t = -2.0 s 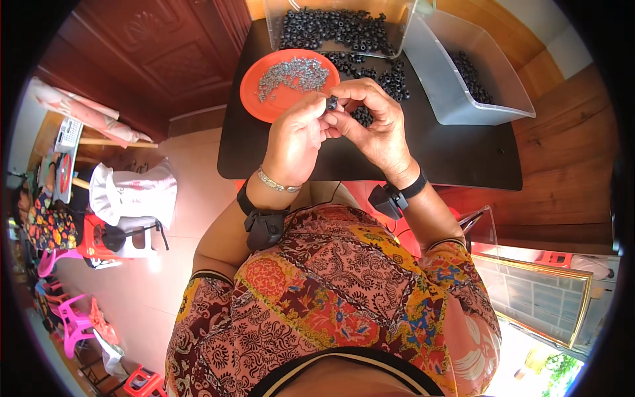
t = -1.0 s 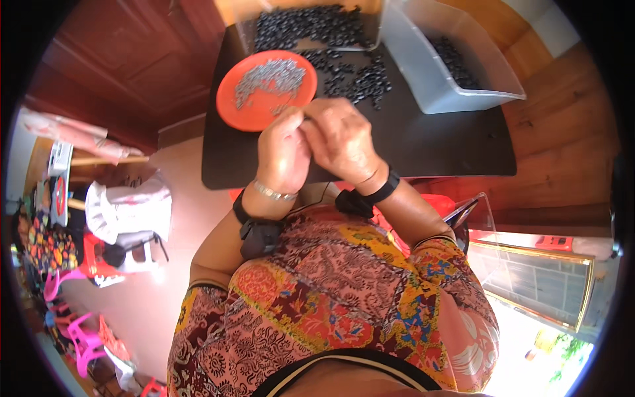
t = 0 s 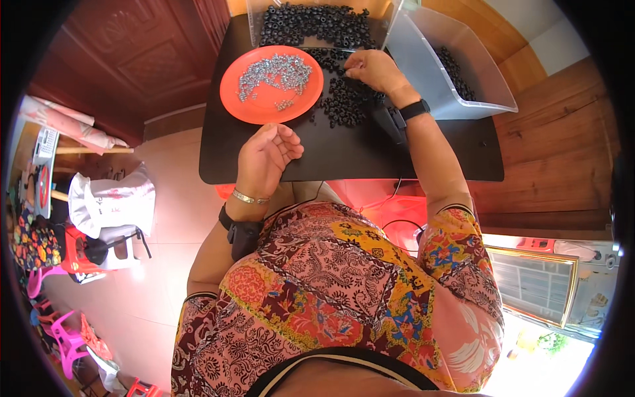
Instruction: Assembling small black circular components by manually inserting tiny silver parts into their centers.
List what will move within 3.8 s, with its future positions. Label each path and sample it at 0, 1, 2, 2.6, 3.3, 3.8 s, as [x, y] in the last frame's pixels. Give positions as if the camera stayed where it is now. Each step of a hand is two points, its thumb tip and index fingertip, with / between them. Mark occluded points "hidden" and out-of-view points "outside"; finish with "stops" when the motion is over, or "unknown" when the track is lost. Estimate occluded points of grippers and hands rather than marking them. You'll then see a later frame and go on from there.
small black plastic ring: hidden hidden hidden [297, 120] [284, 131] [242, 137]
left hand: [270, 128]/[285, 133] [227, 119]/[239, 113] [213, 146]/[225, 142] [282, 112]/[304, 112] [272, 128]/[290, 130] [233, 139]/[246, 140]
right hand: [350, 72]/[348, 66] [329, 66]/[324, 59] [326, 56]/[320, 46] [307, 124]/[296, 108] [293, 133]/[287, 123] [268, 94]/[261, 91]

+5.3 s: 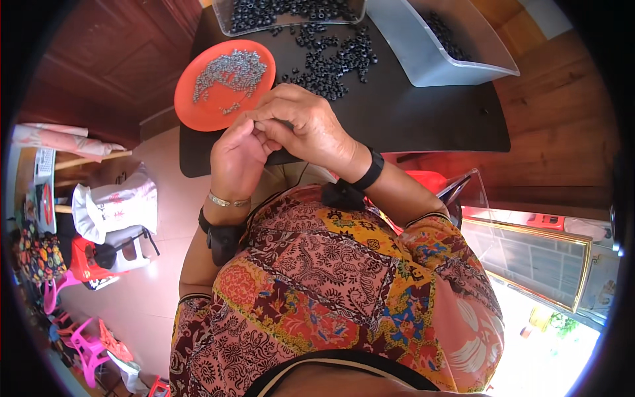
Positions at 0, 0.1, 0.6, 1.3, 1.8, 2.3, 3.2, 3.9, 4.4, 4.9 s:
small black plastic ring: hidden [256, 117] [255, 121] [272, 102] [273, 105] [269, 100] hidden hidden hidden hidden
tiny silver pin: hidden [256, 116] [255, 120] [273, 100] hidden hidden hidden hidden hidden hidden
small black plastic ring: hidden hidden hidden [282, 86] [271, 101] [270, 96] hidden hidden hidden hidden
left hand: [245, 119]/[264, 114] [242, 119]/[259, 117] [243, 122]/[260, 125] [257, 104]/[277, 105] [258, 103]/[278, 103] [253, 99]/[272, 93] [256, 103]/[277, 97] [240, 116]/[260, 119] [251, 115]/[269, 118] [253, 113]/[270, 117]
right hand: [265, 124]/[259, 117] [278, 121]/[273, 113] [363, 75]/[365, 70] [289, 83]/[277, 79] [281, 100]/[271, 95] [276, 113]/[264, 86] [274, 115]/[268, 100] [384, 0]/outside [332, 40]/[334, 35] [336, 34]/[337, 32]

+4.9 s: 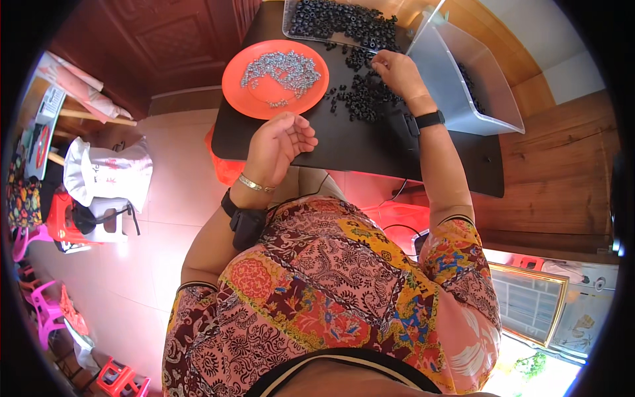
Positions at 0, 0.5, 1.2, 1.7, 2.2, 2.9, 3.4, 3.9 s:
small black plastic ring: hidden hidden hidden [309, 113] [292, 114] [263, 120] [254, 120] [256, 118]
left hand: [288, 115]/[302, 124] [287, 116]/[300, 125] [285, 117]/[300, 126] [295, 110]/[316, 114] [276, 108]/[296, 111] [250, 119]/[268, 122] [239, 121]/[258, 120] [243, 120]/[263, 119]
right hand: [374, 64]/[375, 62] [378, 76]/[378, 71] [361, 100]/[366, 95] [313, 118]/[313, 107] [301, 127]/[295, 106] [272, 283]/[249, 269] [302, 92]/[293, 76] [277, 96]/[278, 89]

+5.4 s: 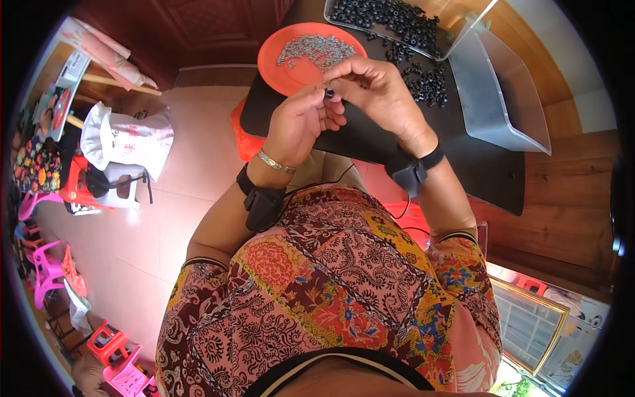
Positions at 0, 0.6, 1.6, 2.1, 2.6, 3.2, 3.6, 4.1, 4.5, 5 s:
small black plastic ring: [329, 93] [321, 103] [320, 103] [319, 103] [317, 104] [355, 102] [356, 106] stops
tiny silver pin: [326, 83] hidden hidden [319, 102] [318, 103] [355, 101] hidden hidden hidden hidden
small black plastic ring: hidden hidden hidden hidden hidden [383, 89] [359, 102] [355, 104] stops
left hand: [317, 91]/[335, 96] [310, 94]/[332, 93] [311, 97]/[337, 96] [307, 98]/[321, 107] [306, 99]/[320, 108] [339, 93]/[356, 108] [342, 96]/[361, 108] [341, 98]/[359, 107] [343, 102]/[358, 108] [345, 102]/[365, 107]
right hand: [334, 86]/[325, 81] [337, 99]/[332, 93] [333, 103]/[326, 96] [411, 94]/[410, 86] [413, 112]/[413, 102] [392, 91]/[383, 82] [366, 105]/[359, 95] [363, 110]/[358, 100] [361, 107]/[359, 96] [352, 118]/[360, 101]

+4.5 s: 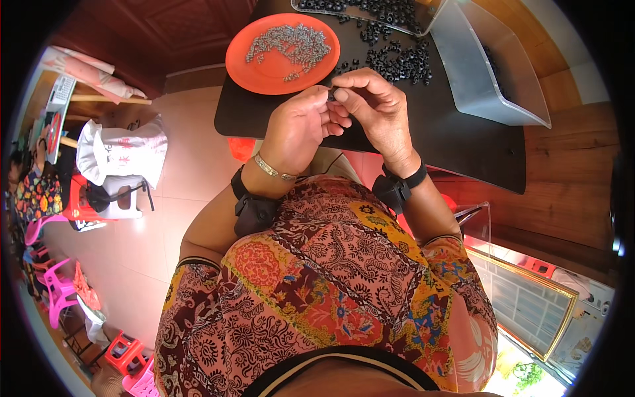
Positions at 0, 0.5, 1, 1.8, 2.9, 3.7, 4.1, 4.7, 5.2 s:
small black plastic ring: [331, 96] [333, 98] [333, 98] [326, 106] [329, 103] [334, 108] [332, 112] hidden hidden
small black plastic ring: [333, 92] [335, 96] [334, 97] [327, 105] [330, 101] [335, 107] [333, 111] hidden hidden
left hand: [320, 91]/[337, 95] [321, 90]/[344, 93] [323, 94]/[342, 97] [316, 101]/[335, 100] [317, 95]/[338, 96] [323, 104]/[346, 105] [322, 106]/[344, 105] [318, 94]/[341, 101] [316, 102]/[333, 109]
right hand: [339, 94]/[337, 82] [333, 106]/[337, 88] [334, 105]/[337, 87] [331, 112]/[328, 96] [337, 112]/[332, 89] [333, 119]/[335, 97] [335, 118]/[335, 104] [501, 54]/[510, 45] [421, 52]/[421, 51]

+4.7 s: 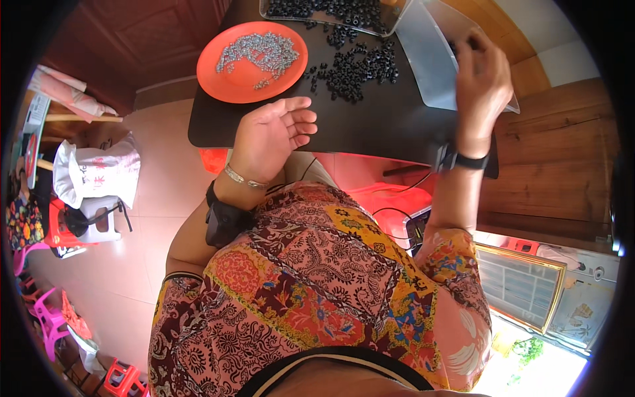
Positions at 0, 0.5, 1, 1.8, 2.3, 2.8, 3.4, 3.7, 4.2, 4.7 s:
small black plastic ring: hidden hidden hidden [295, 104] [296, 101] [289, 100] [289, 108] [267, 119] [269, 117] [273, 115]
left hand: [281, 101]/[304, 106] [279, 109]/[297, 114] [275, 103]/[290, 110] [284, 99]/[304, 100] [280, 97]/[300, 96] [277, 96]/[300, 94] [276, 105]/[293, 107] [255, 118]/[272, 124] [256, 114]/[270, 119] [261, 112]/[277, 116]
right hand: [463, 45]/[471, 35] [383, 51]/[383, 49] [380, 58]/[375, 54] [300, 113]/[295, 95] [299, 108]/[292, 89] [292, 113]/[284, 89] [295, 115]/[290, 99] [297, 105]/[290, 95] [273, 74]/[265, 70] [277, 73]/[269, 69]

